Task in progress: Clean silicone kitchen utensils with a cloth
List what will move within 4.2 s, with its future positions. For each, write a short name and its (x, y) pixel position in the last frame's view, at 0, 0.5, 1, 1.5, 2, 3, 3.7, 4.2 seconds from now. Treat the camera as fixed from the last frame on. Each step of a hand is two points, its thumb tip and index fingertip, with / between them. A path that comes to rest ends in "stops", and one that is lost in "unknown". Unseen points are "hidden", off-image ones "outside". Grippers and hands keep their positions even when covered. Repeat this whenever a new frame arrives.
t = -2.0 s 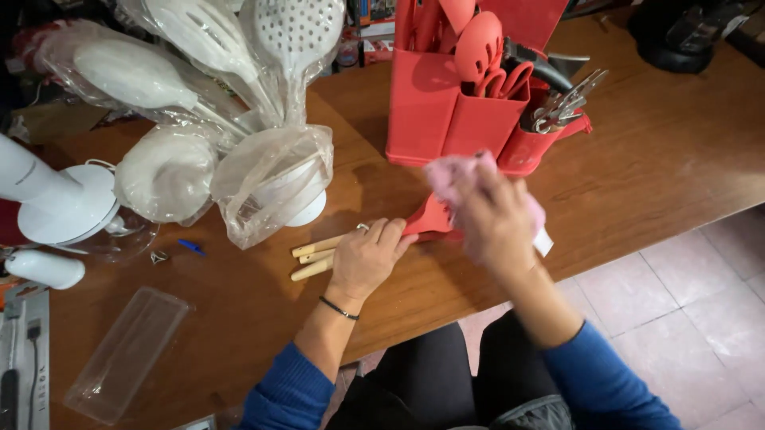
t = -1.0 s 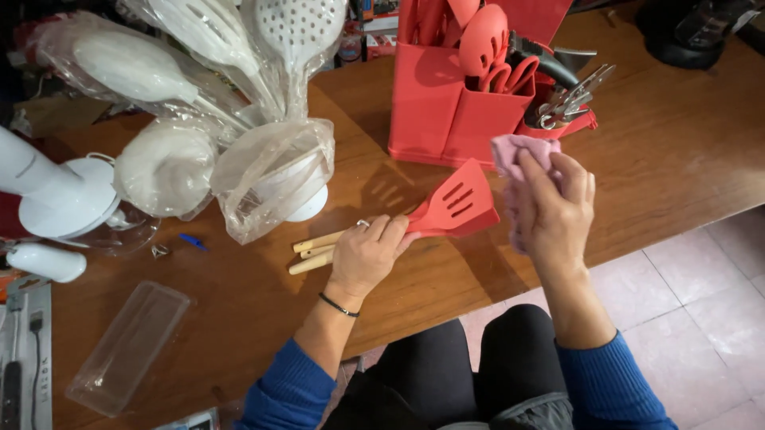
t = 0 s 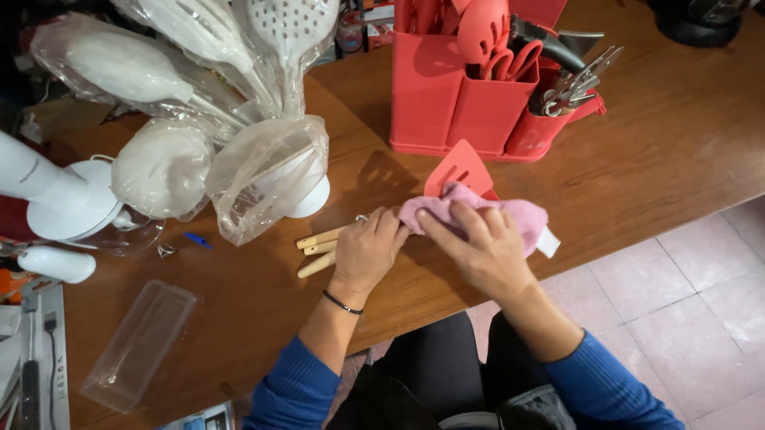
pink cloth: (478, 219) (506, 189) (532, 181) (493, 220) (485, 214) (534, 176) (444, 221) (594, 176)
red slotted spatula with wooden handle: (392, 221) (389, 219) (396, 218) (393, 218) (393, 225) (403, 215) (409, 221) (400, 218)
left hand: (410, 227)/(396, 216) (410, 220)/(396, 209) (410, 220)/(402, 204) (398, 213)/(409, 195) (418, 221)/(412, 204) (411, 216)/(413, 197) (413, 229)/(418, 222) (412, 224)/(407, 205)
right hand: (447, 235)/(423, 216) (466, 216)/(443, 203) (519, 189)/(516, 168) (488, 234)/(481, 216) (459, 217)/(439, 193) (531, 176)/(543, 144) (435, 234)/(429, 214) (588, 163)/(591, 148)

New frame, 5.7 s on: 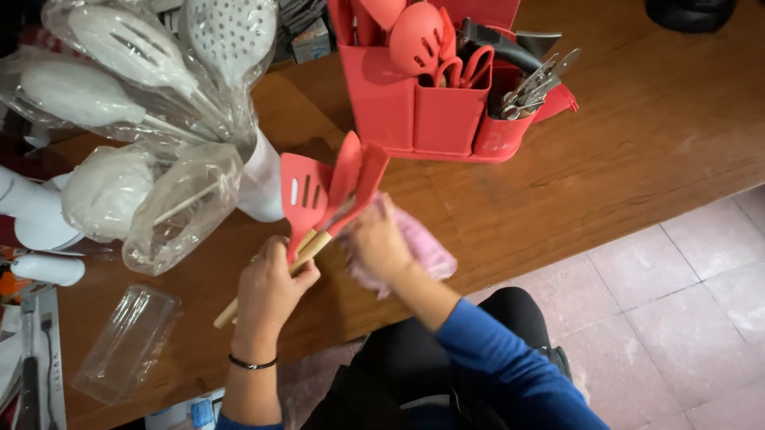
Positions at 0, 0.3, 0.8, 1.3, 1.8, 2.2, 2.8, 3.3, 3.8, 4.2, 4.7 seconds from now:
pink cloth: (404, 248) (496, 219) (606, 192) (602, 193) (489, 253) (503, 251) (494, 254) (500, 246) (510, 235) (502, 253) (518, 242)
red slotted spatula with wooden handle: (285, 260) (326, 247) (347, 243) (380, 262) (401, 264) (397, 262) stops
red solid spatula with wooden handle: (325, 236) (358, 239) (375, 224) (381, 221) stops
red perforated spoon with wooden handle: (311, 235) (347, 234) (366, 213) stops
left hand: (311, 263)/(288, 249) (345, 258)/(328, 245) (370, 233)/(356, 227) (402, 262)/(401, 244) (412, 263)/(421, 256) (413, 262)/(419, 258) stops
right hand: (354, 241)/(348, 228) (452, 212)/(450, 191) (584, 168)/(582, 145) (581, 169)/(582, 149) (452, 243)/(450, 217) (455, 235)/(457, 223) (437, 248)/(441, 232) (446, 232)/(448, 219) (463, 214)/(470, 209) (449, 241)/(452, 232) (465, 224)/(475, 220)

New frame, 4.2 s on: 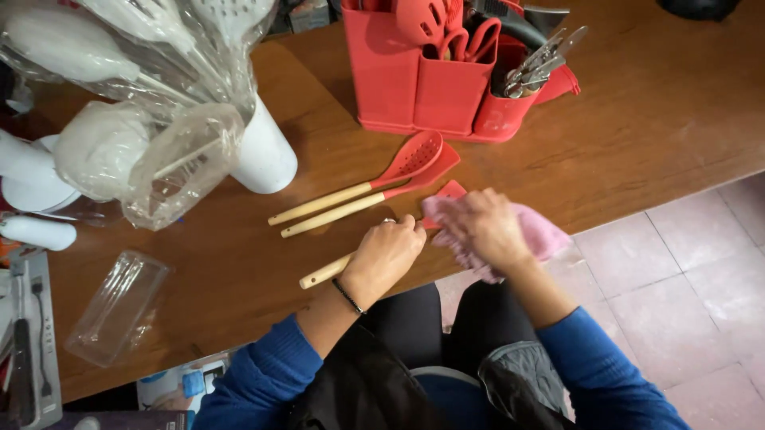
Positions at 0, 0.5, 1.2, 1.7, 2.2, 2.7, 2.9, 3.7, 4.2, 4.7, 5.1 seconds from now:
pink cloth: (496, 233) (512, 223) (496, 250) (509, 214) (503, 254) (537, 231) (535, 229) (487, 245) (525, 227) (500, 235) (526, 258)
left hand: (407, 234)/(412, 233) (408, 233)/(411, 233) (410, 235)/(414, 234) (412, 234)/(413, 233) (412, 234)/(415, 233) (406, 241)/(413, 229) (423, 252)/(427, 237) (396, 252)/(392, 236) (393, 252)/(388, 239) stops
right hand: (444, 219)/(448, 211) (461, 204)/(471, 200) (443, 239)/(449, 234) (452, 192)/(453, 182) (447, 240)/(453, 234) (513, 201)/(516, 189) (531, 198)/(530, 179) (455, 232)/(459, 226) (479, 202)/(486, 198) (453, 217)/(452, 209) (478, 239)/(476, 228)

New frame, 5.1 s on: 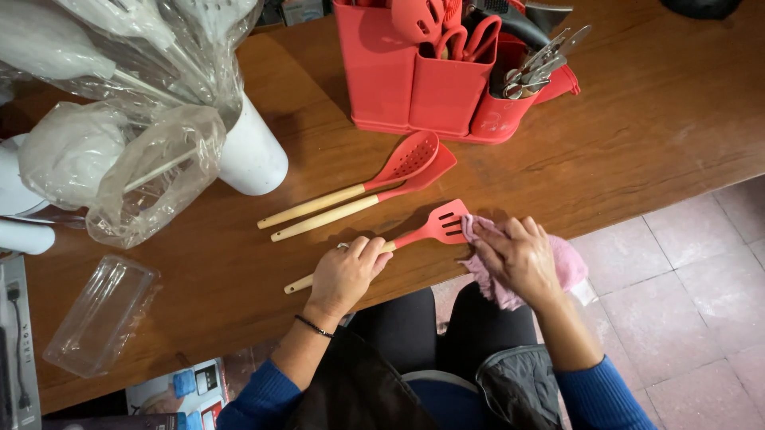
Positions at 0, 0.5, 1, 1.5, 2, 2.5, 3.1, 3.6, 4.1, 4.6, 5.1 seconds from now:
pink cloth: (524, 263) (465, 265) (517, 229) (565, 207) (562, 201) (545, 214) (535, 211) (525, 212) (485, 187) (468, 200) (463, 209)
red slotted spatula with wooden handle: (382, 248) (384, 249) (374, 242) (382, 226) stops
red solid spatula with wooden handle: (371, 199) (371, 199) (371, 199) (371, 199) (371, 199) (374, 195) (379, 206) (393, 198) (386, 200) (382, 200) (383, 207)
left hand: (388, 253)/(381, 241) (388, 254)/(379, 244) (386, 244)/(380, 232) (390, 235)/(390, 214) (384, 231)/(383, 215) (385, 218)/(383, 204) (380, 212)/(382, 197) (387, 205)/(390, 187) (371, 209)/(390, 189) (368, 206)/(385, 188) (379, 218)/(386, 193)
right hand: (475, 244)/(473, 231) (404, 251)/(411, 249) (500, 208)/(506, 206) (550, 172)/(552, 155) (545, 175)/(544, 154) (514, 182)/(519, 166) (523, 178)/(526, 167) (552, 179)/(555, 160) (438, 158)/(462, 136) (421, 178)/(435, 156) (522, 164)/(520, 141)

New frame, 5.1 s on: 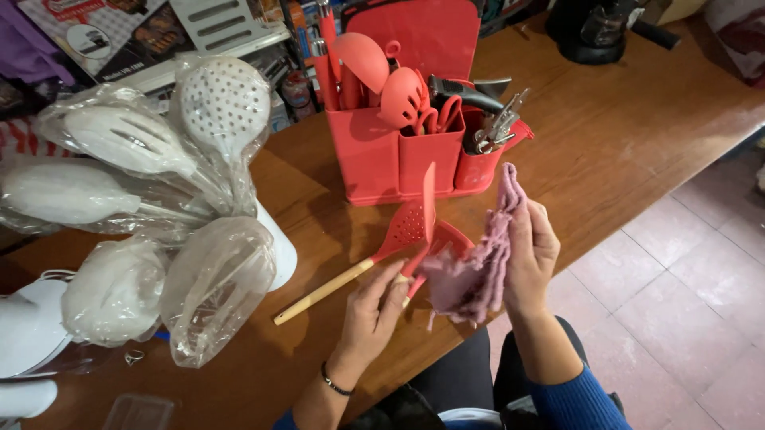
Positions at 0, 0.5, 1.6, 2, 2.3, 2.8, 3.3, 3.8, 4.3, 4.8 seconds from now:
pink cloth: (478, 260) (410, 263) (524, 232) (524, 231) (526, 230) (525, 229) (527, 230) (527, 231) (575, 200) (498, 240)
red slotted spatula with wooden handle: (409, 295) (409, 295) (409, 295) (409, 295) (404, 294) (387, 274) (388, 272) (379, 280) (357, 289) (368, 296)
red solid spatula with wooden handle: (400, 277) (386, 260) (370, 279) (378, 292) (386, 291) (379, 273) (375, 268) (367, 279) (354, 294) (362, 305)
red perforated spoon with wooden handle: (363, 265) (363, 265) (363, 265) (363, 265) (369, 267) (368, 269) (366, 267) (360, 272) (350, 284) (358, 293)
left hand: (403, 288)/(403, 263) (381, 277)/(392, 280) (374, 287)/(379, 260) (382, 302)/(386, 279) (400, 307)/(396, 275) (383, 278)/(389, 253) (385, 282)/(375, 254) (373, 297)/(359, 266) (362, 302)/(354, 277) (372, 318)/(371, 287)
right hand: (518, 209)/(509, 191) (382, 254)/(374, 241) (499, 208)/(508, 186) (497, 213)/(501, 197) (496, 215)/(504, 196) (496, 217)/(504, 196) (495, 219)/(505, 197) (496, 220)/(503, 197) (565, 190)/(569, 167) (475, 240)/(461, 219)

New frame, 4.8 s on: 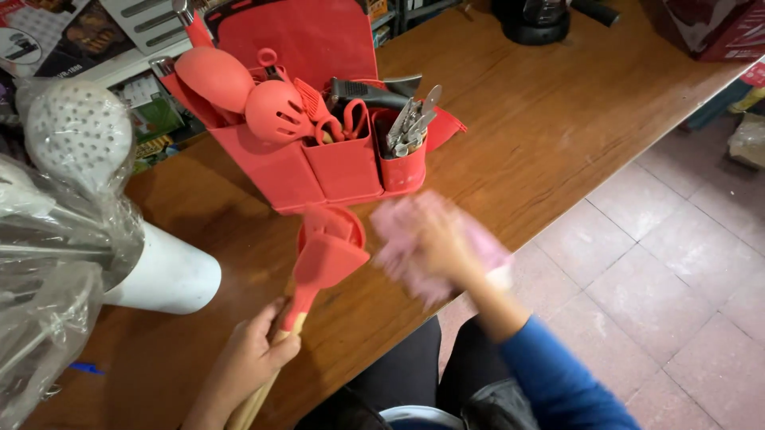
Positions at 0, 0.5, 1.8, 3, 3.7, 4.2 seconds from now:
pink cloth: (436, 245) (547, 203) (570, 164) (567, 163) (568, 162) (576, 200)
red slotted spatula with wooden handle: (287, 320) (449, 243) (485, 134) (492, 116) stops
red solid spatula with wooden handle: (290, 325) (452, 246) (500, 134) (512, 132) stops
red perforated spoon with wooden handle: (285, 314) (443, 239) (493, 126) (507, 118) stops
red silicone brush with wooden handle: (318, 115) (318, 115) (318, 115) (345, 97) (343, 22) (402, 253)
left hand: (296, 340)/(298, 306) (460, 261)/(466, 235) (507, 147)/(486, 113) (330, 57)/(341, 67) outside (382, 200)/(368, 208)
right hand: (413, 246)/(399, 225) (505, 170)/(513, 153) (574, 145)/(577, 126) (560, 152)/(561, 132) (565, 148)/(566, 132) (606, 178)/(615, 144)

